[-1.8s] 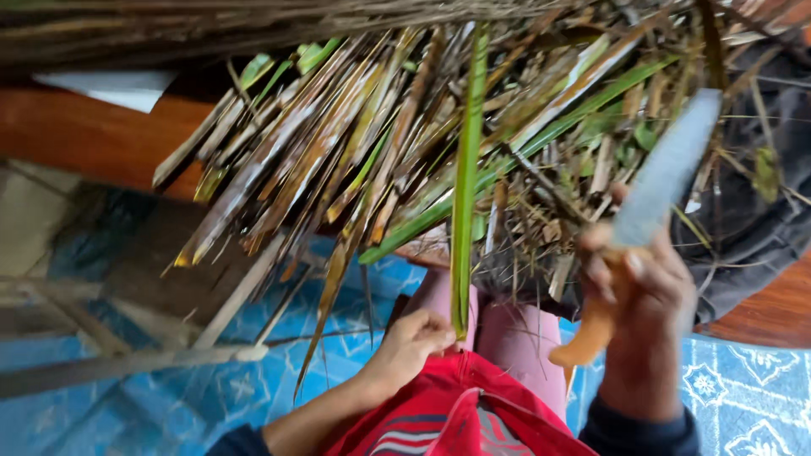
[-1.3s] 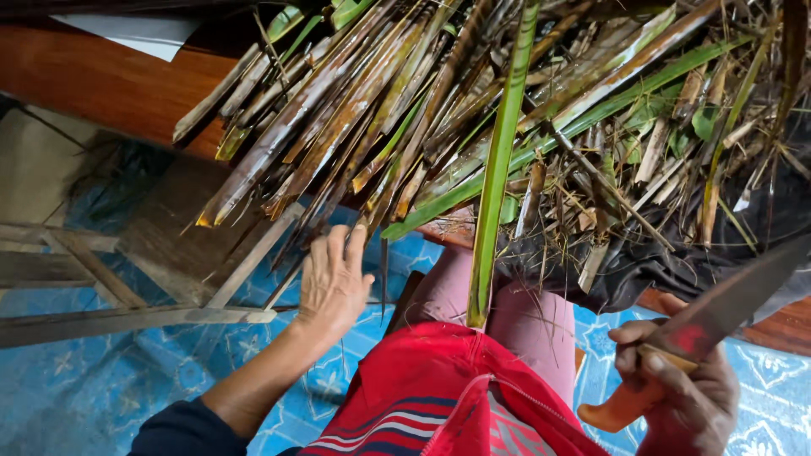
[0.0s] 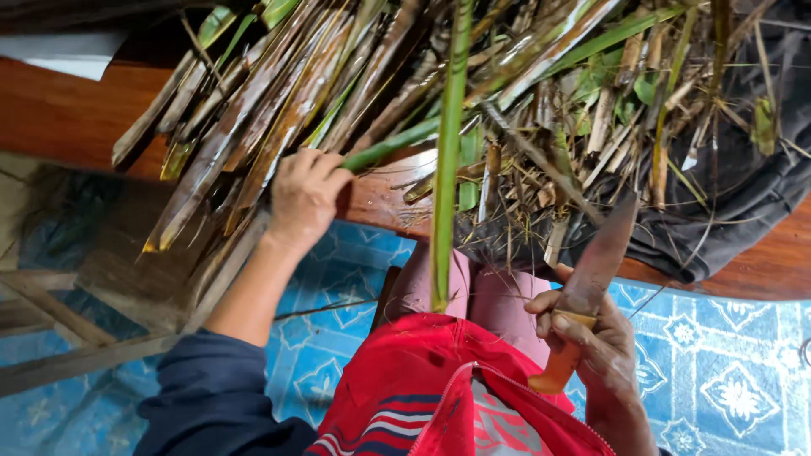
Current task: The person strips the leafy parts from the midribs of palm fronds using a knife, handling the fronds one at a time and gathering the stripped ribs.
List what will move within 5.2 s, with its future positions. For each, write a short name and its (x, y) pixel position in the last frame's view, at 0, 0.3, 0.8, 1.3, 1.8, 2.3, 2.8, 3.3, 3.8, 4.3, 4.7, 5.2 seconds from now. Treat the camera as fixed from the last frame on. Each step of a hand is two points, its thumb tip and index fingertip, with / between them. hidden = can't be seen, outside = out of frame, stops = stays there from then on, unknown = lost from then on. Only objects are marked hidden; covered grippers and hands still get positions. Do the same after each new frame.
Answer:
knife with orange handle: (577, 308) (576, 309) (588, 309) (599, 310) (576, 308) (629, 287) outside (808, 242) (759, 202) (708, 160) (690, 226) (597, 260)
green palm leaflet with midrib: (450, 152) (450, 152) (450, 152) (450, 152) (480, 151) (612, 67) (555, 74) (517, 105) (496, 113) (506, 118) (528, 114) (558, 77)
dry narrow leaf strip: (721, 35) (721, 35) (721, 35) (721, 35) (721, 35) (809, 37) outside outside (763, 149) (699, 98) stops
left hand: (346, 176)/(351, 170) (319, 141)/(328, 145) (379, 170)/(388, 163) (436, 200)/(395, 216) (455, 217)/(456, 223) (527, 157)/(529, 165) (499, 134)/(506, 137) (433, 204)/(438, 203) (424, 220)/(433, 213) (437, 225)/(456, 219) (447, 221)/(472, 206) (483, 181)/(489, 164)
right hand: (559, 322)/(560, 269) (557, 323)/(558, 271) (565, 326)/(566, 274) (588, 315)/(576, 277) (569, 317)/(550, 276) (628, 296)/(612, 252) (779, 286)/(765, 289) outside outside (701, 145)/(703, 104) (716, 220)/(654, 196) (601, 233)/(627, 185)

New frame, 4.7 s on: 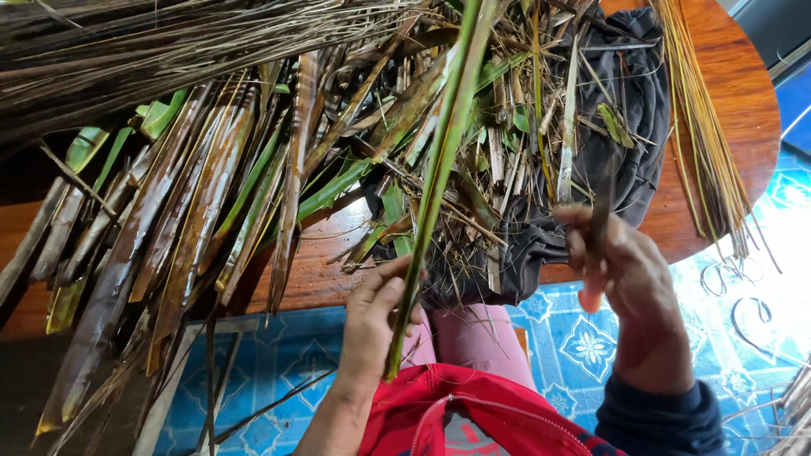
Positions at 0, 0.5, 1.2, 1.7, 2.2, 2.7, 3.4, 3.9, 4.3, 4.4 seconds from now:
knife with orange handle: (599, 234) (538, 281) (471, 251) (475, 278) (486, 281) (481, 196) (482, 209) (651, 142) (719, 173) (698, 187)
green palm leaflet with midrib: (441, 171) (455, 133) (478, 121) (480, 137) (456, 146) (436, 168) (440, 165) (410, 214) (352, 179) (341, 174)
left hand: (396, 284)/(415, 262) (418, 236)/(418, 218) (427, 216)/(439, 217) (417, 225)/(436, 229) (427, 240)/(433, 252) (405, 258)/(412, 271) (373, 271)/(378, 239) (271, 287)/(279, 265) (267, 264)/(261, 235) (270, 256)/(266, 225)
right hand: (617, 226)/(564, 214) (533, 256)/(540, 209) (465, 231)/(444, 197) (456, 254)/(436, 206) (463, 255)/(439, 210) (467, 168)/(463, 137) (474, 167)/(476, 135) (660, 114)/(668, 97) (735, 134)/(725, 142) (713, 154)/(709, 148)

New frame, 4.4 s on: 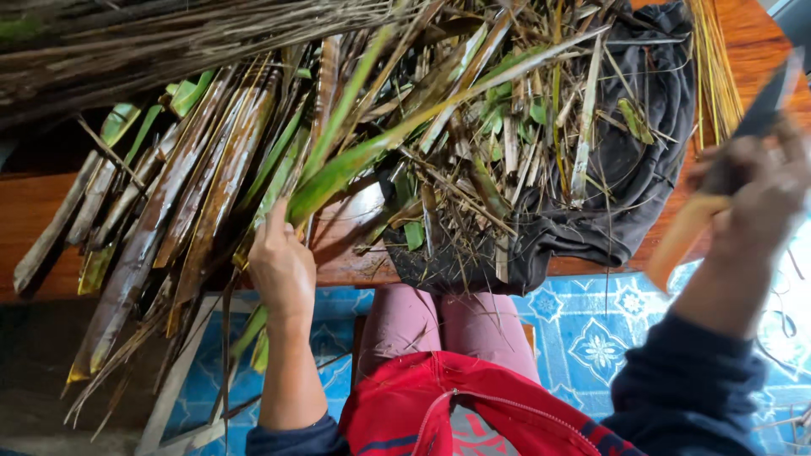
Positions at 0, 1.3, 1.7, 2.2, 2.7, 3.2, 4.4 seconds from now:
knife with orange handle: (722, 181) (544, 273) (538, 278) (544, 280) (529, 181) (537, 44) (507, 197)
green palm leaflet with midrib: (361, 155) (429, 160) (370, 124) (217, 121) (349, 143) (402, 140) (456, 184)
left hand: (290, 230)/(287, 200) (404, 217)/(392, 210) (362, 197)/(355, 164) (253, 184)/(223, 155) (370, 241)/(367, 217) (404, 245)/(402, 219) (417, 276)/(424, 261)
right hand: (741, 147)/(736, 141) (541, 253)/(544, 220) (536, 256)/(541, 221) (542, 255)/(550, 216) (519, 143)/(513, 128) (549, 19)/(548, 17) (490, 153)/(472, 142)

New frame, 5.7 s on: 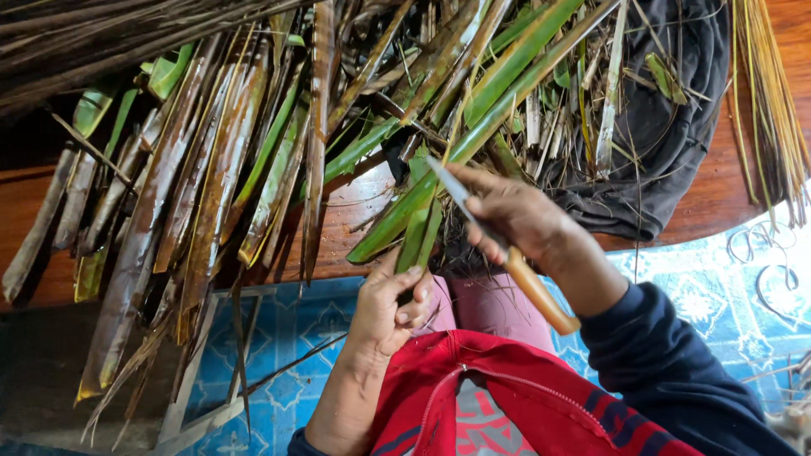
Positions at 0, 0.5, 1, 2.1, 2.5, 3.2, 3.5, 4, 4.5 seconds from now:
knife with orange handle: (502, 246) (500, 202) (492, 240) (513, 172) (491, 168) (454, 226) (482, 166) (517, 124) (580, 64)
green palm leaflet with midrib: (449, 152) (444, 159) (442, 152) (440, 175) (426, 183) (417, 162) (426, 163) (421, 173) (412, 203)
left hand: (420, 269)/(433, 249) (423, 277)/(434, 259) (409, 278)/(429, 260) (404, 301)/(410, 275) (394, 330)/(388, 270) (390, 217)/(405, 210) (377, 252)/(395, 245) (334, 298)/(354, 290) (285, 336)/(301, 334)
right hand: (473, 203)/(448, 171) (482, 149)/(458, 124) (471, 192)/(448, 200) (494, 109)/(462, 101) (486, 113)/(470, 90) (428, 182)/(416, 153) (463, 116)/(459, 100) (511, 64)/(494, 55) (595, 9)/outside

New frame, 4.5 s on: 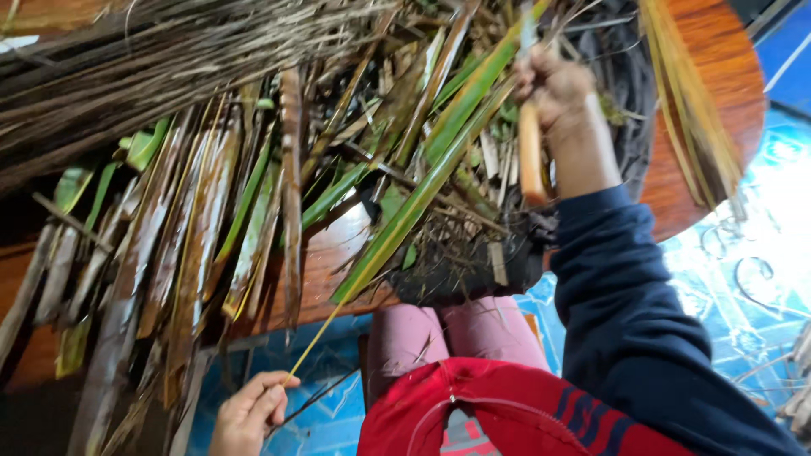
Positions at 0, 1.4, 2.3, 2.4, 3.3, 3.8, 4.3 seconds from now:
knife with orange handle: (528, 101) (449, 251) (485, 203) (493, 199) (451, 320) (477, 231) (436, 294)
green palm leaflet with midrib: (393, 241) (398, 239) (420, 229) (419, 229) (411, 224) (412, 241) (399, 213)
left hand: (279, 390)/(295, 385) (376, 325)/(382, 308) (374, 337)/(386, 325) (368, 339)/(380, 327) (385, 311)/(392, 301) (361, 345)/(370, 328) (384, 302)/(379, 281)
right hand: (533, 55)/(523, 47) (416, 203)/(403, 197) (460, 151)/(448, 158) (469, 141)/(454, 145) (407, 277)/(394, 270) (448, 175)/(425, 182) (399, 242)/(395, 244)

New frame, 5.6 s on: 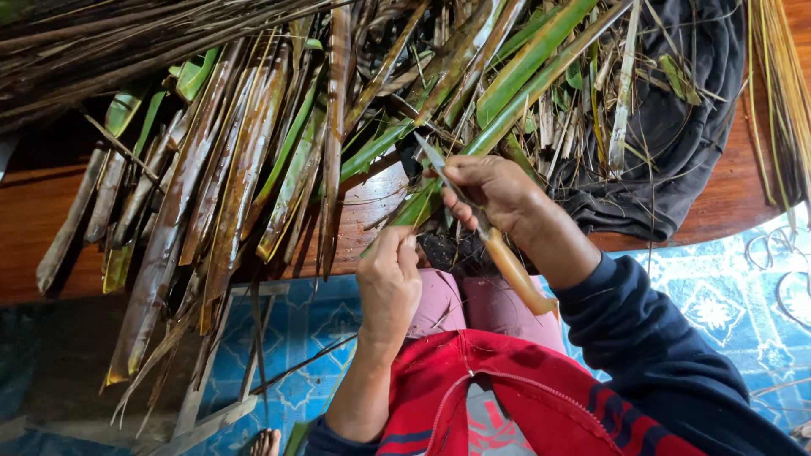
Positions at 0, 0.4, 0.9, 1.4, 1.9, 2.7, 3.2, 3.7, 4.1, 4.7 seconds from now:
knife with orange handle: (482, 225) (498, 169) (552, 129) (484, 262) (476, 262) (520, 257) (539, 248) (547, 262) (565, 241) (574, 234)
green palm leaflet with midrib: (435, 190) (413, 194) (404, 180) (443, 177) (444, 182) (491, 212) (506, 200) (504, 207) (504, 216) (519, 216)
left hand: (405, 235)/(415, 234) (371, 273)/(383, 271) (374, 261)/(382, 259) (422, 225)/(427, 227) (424, 225)/(428, 226) (488, 208)/(494, 207) (502, 198)/(505, 192) (504, 207)/(503, 200) (501, 222)/(498, 216) (513, 222)/(510, 223)
right hand: (449, 171)/(441, 178) (471, 106)/(457, 112) (536, 64)/(517, 61) (442, 214)/(423, 201) (441, 221)/(425, 207) (512, 212)/(503, 185) (527, 196)/(517, 164) (525, 215)/(509, 179) (551, 183)/(536, 151) (561, 178)/(545, 155)

